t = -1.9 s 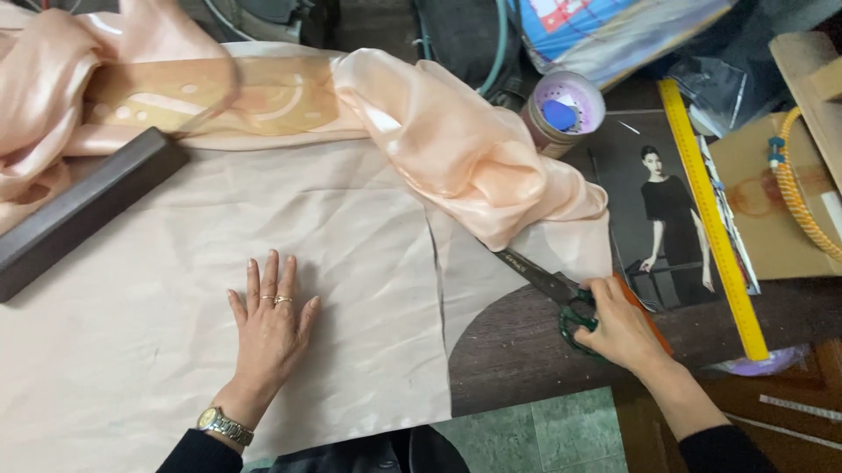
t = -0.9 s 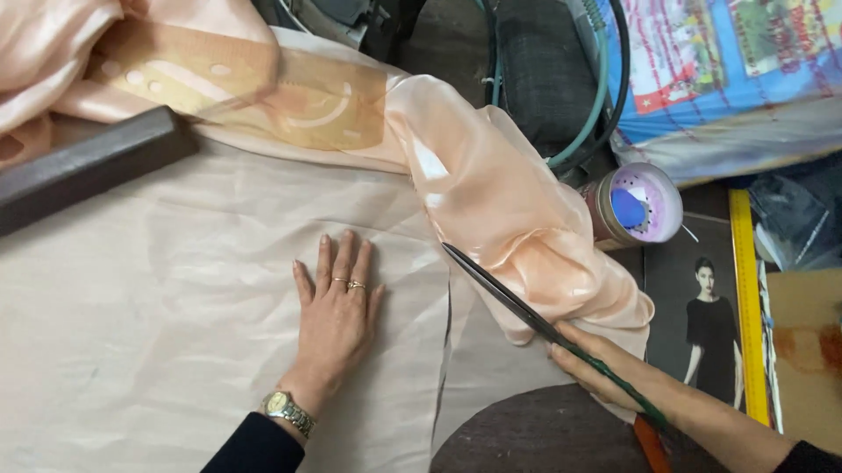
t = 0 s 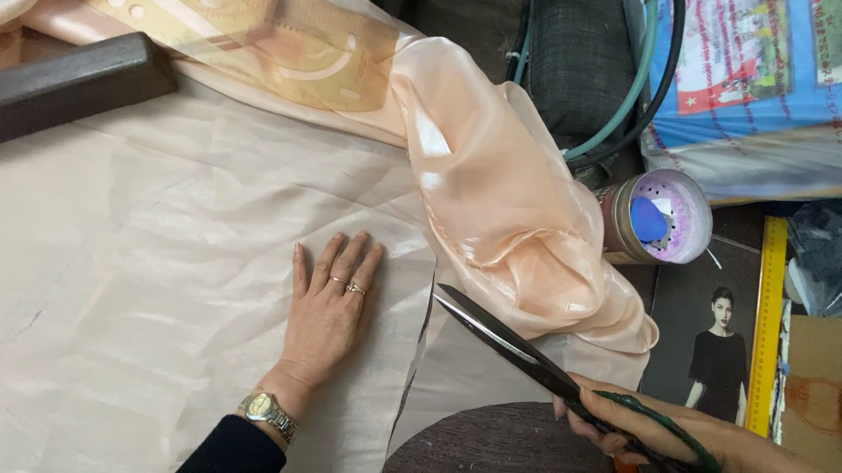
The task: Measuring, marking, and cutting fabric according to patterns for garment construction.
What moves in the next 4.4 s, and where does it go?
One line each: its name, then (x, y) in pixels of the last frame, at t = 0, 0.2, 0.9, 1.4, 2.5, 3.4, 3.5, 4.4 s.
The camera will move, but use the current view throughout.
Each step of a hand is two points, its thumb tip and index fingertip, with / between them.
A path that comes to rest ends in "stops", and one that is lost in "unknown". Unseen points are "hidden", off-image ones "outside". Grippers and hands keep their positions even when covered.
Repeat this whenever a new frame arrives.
green-handled tailor's scissors: (563, 386) (563, 386) (547, 317) (530, 261) (536, 262) (538, 261) (535, 260) (531, 265)
left hand: (365, 292)/(378, 247) (375, 284)/(381, 244) (391, 291)/(396, 248) (395, 290)/(395, 248) (397, 291)/(398, 250) (396, 293)/(397, 252) (397, 293)/(398, 252) (369, 256)/(355, 193)
right hand: (575, 379)/(549, 419) (574, 379)/(548, 415) (556, 313)/(537, 344) (539, 279)/(506, 266) (546, 283)/(527, 270) (541, 283)/(532, 269) (536, 282)/(522, 264) (532, 280)/(548, 291)

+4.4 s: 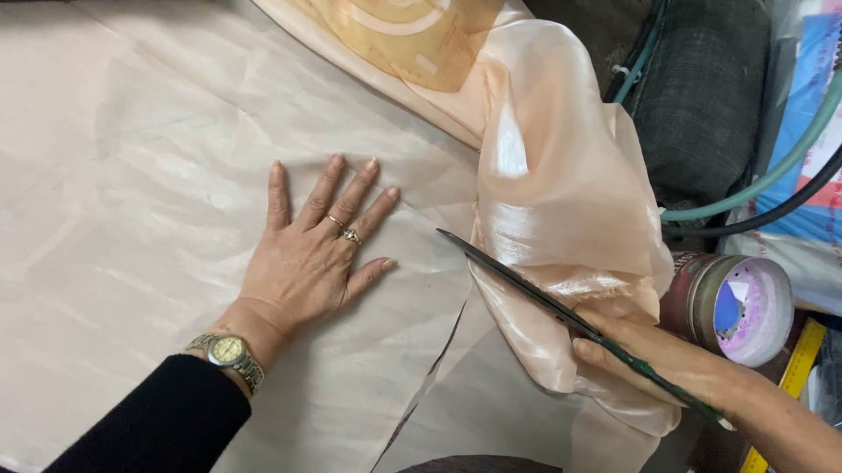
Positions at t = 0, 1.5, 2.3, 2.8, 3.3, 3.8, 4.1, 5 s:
green-handled tailor's scissors: (574, 321) (547, 314) (546, 321) (544, 319) (546, 326) (519, 308) (520, 314) (526, 318)
left hand: (397, 267)/(400, 188) (396, 265)/(399, 187) (395, 266)/(398, 190) (396, 265)/(399, 190) (397, 267)/(395, 186) (398, 265)/(386, 182) (400, 264)/(376, 174) (399, 266)/(372, 172)
right hand: (576, 344)/(580, 352) (542, 341)/(518, 318) (539, 345)/(509, 307) (538, 344)/(510, 309) (540, 351)/(503, 311) (507, 329)/(504, 330) (507, 334)/(510, 338) (514, 341)/(500, 304)

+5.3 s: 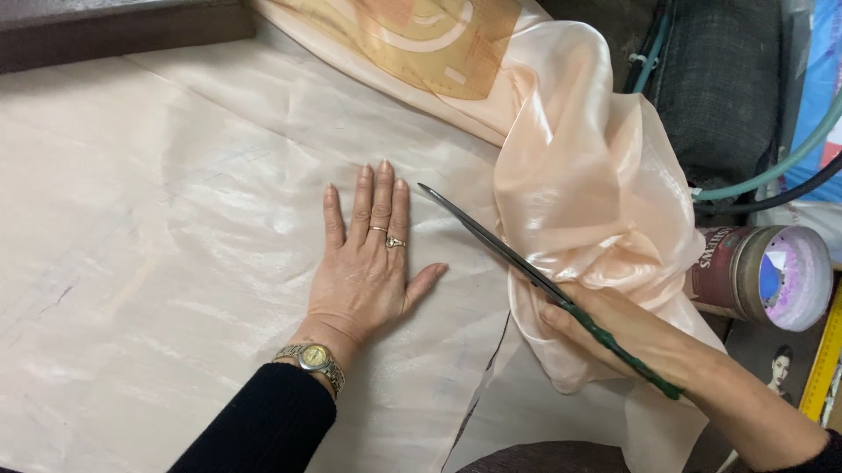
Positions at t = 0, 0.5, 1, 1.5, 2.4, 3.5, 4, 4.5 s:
green-handled tailor's scissors: (553, 292) (540, 291) (538, 295) (520, 282) (507, 272) (490, 256) (465, 235) (466, 237)
left hand: (448, 266)/(404, 180) (448, 268)/(402, 181) (447, 267)/(400, 181) (448, 264)/(400, 179) (380, 192)/(355, 112) (383, 188)/(342, 104) (384, 189)/(341, 108) (382, 191)/(348, 116)
right hand: (544, 312)/(555, 325) (535, 310)/(551, 328) (528, 311)/(517, 311) (505, 296)/(512, 311) (498, 289)/(504, 303) (478, 266)/(491, 290) (443, 242)/(460, 269) (447, 242)/(468, 270)

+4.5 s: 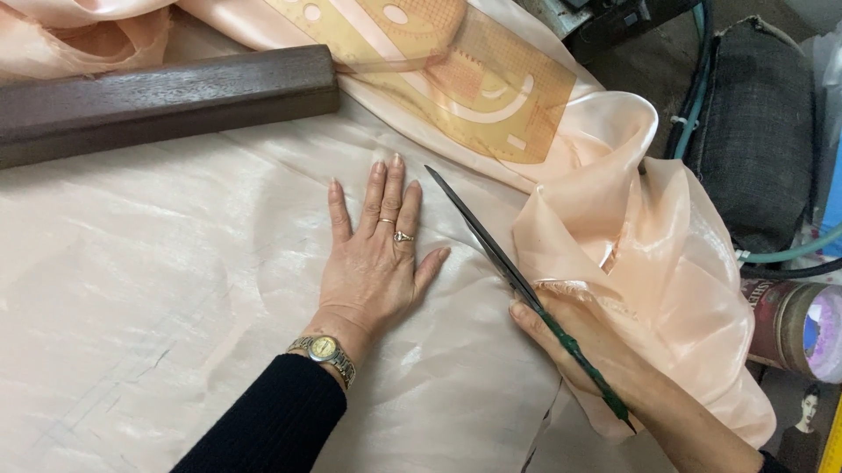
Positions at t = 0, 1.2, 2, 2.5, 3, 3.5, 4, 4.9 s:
green-handled tailor's scissors: (529, 297) (531, 294) (625, 427) (714, 384) (772, 412) (641, 415) (573, 462) outside
bunched peach satin fabric: (634, 263) (634, 263) (634, 263) (630, 267) (644, 286) (657, 303) stops
left hand: (447, 251)/(417, 182) (451, 250)/(417, 180) (444, 248)/(410, 176) (508, 315)/(527, 231) (675, 173)/(677, 78) (477, 352)/(494, 303) outside/(184, 445) outside
right hand: (514, 303)/(528, 326) (510, 300)/(516, 319) (607, 458)/(589, 410) (698, 409)/(702, 401) (745, 441)/(747, 392) (628, 440)/(644, 438) outside outside

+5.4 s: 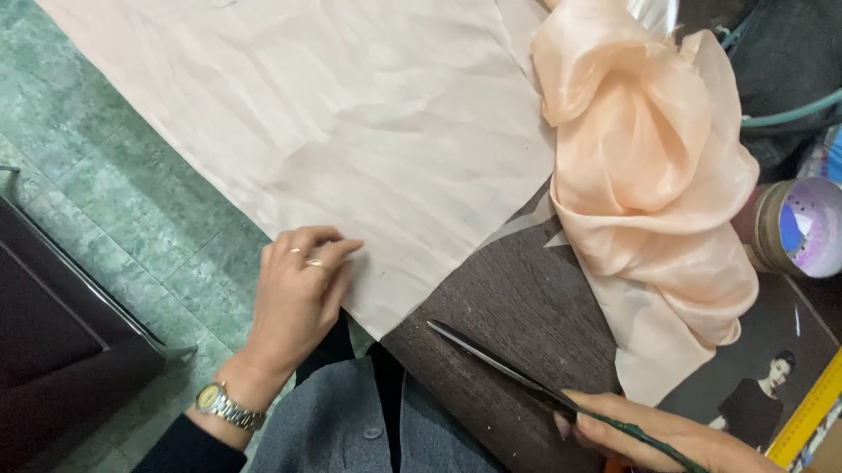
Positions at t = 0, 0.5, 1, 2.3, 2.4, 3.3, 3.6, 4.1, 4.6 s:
green-handled tailor's scissors: (563, 401) (518, 378) (509, 376) (488, 364) (487, 363) (491, 360) (477, 356) (454, 340) (444, 336)
flat pale peach fabric panel: (342, 112) (351, 121) (350, 129) (349, 133) (346, 134) (348, 138) (345, 132) (346, 131) (337, 127)
left hand: (352, 264)/(357, 241) (337, 302)/(347, 322) (352, 309)/(355, 319) (358, 308)/(351, 313) (358, 308)/(350, 313) (344, 300)/(338, 303) (333, 293)/(326, 293) (323, 278)/(319, 282) (323, 278)/(324, 283)
right hand: (594, 436)/(552, 396) (526, 400)/(514, 415) (515, 401)/(504, 383) (481, 382)/(499, 396) (480, 380)/(498, 394) (482, 378)/(510, 385) (473, 374)/(490, 394) (444, 357)/(474, 371) (434, 353)/(460, 369)

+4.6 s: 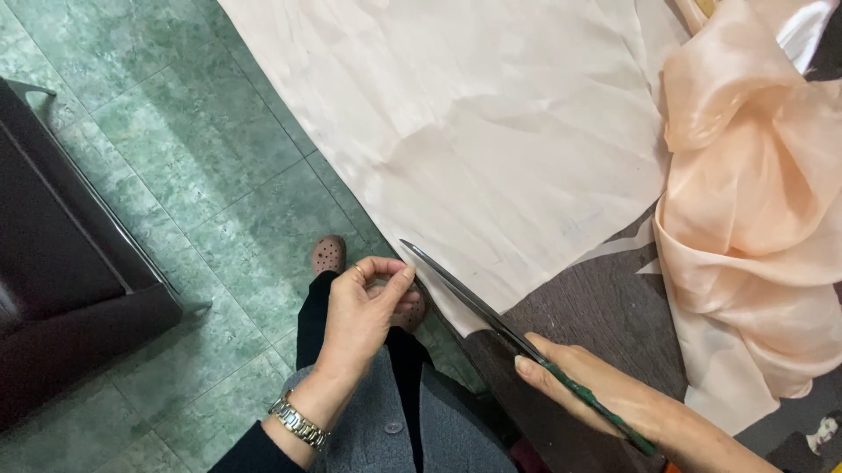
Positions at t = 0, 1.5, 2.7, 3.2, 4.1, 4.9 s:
green-handled tailor's scissors: (526, 347) (478, 316) (454, 300) (436, 281) (417, 266) (402, 264)
flat pale peach fabric panel: (458, 116) (443, 100) (430, 94) (424, 90) (419, 81) (408, 55)
left hand: (411, 269)/(408, 273) (396, 252)/(393, 254) (378, 232)/(377, 238) (378, 233)/(375, 238) (356, 211)/(358, 217) (309, 133)/(307, 149)
right hand: (518, 363)/(537, 382) (469, 333)/(488, 355) (443, 315)/(460, 337) (424, 293)/(444, 323) (394, 265)/(385, 292) (380, 272)/(378, 306)

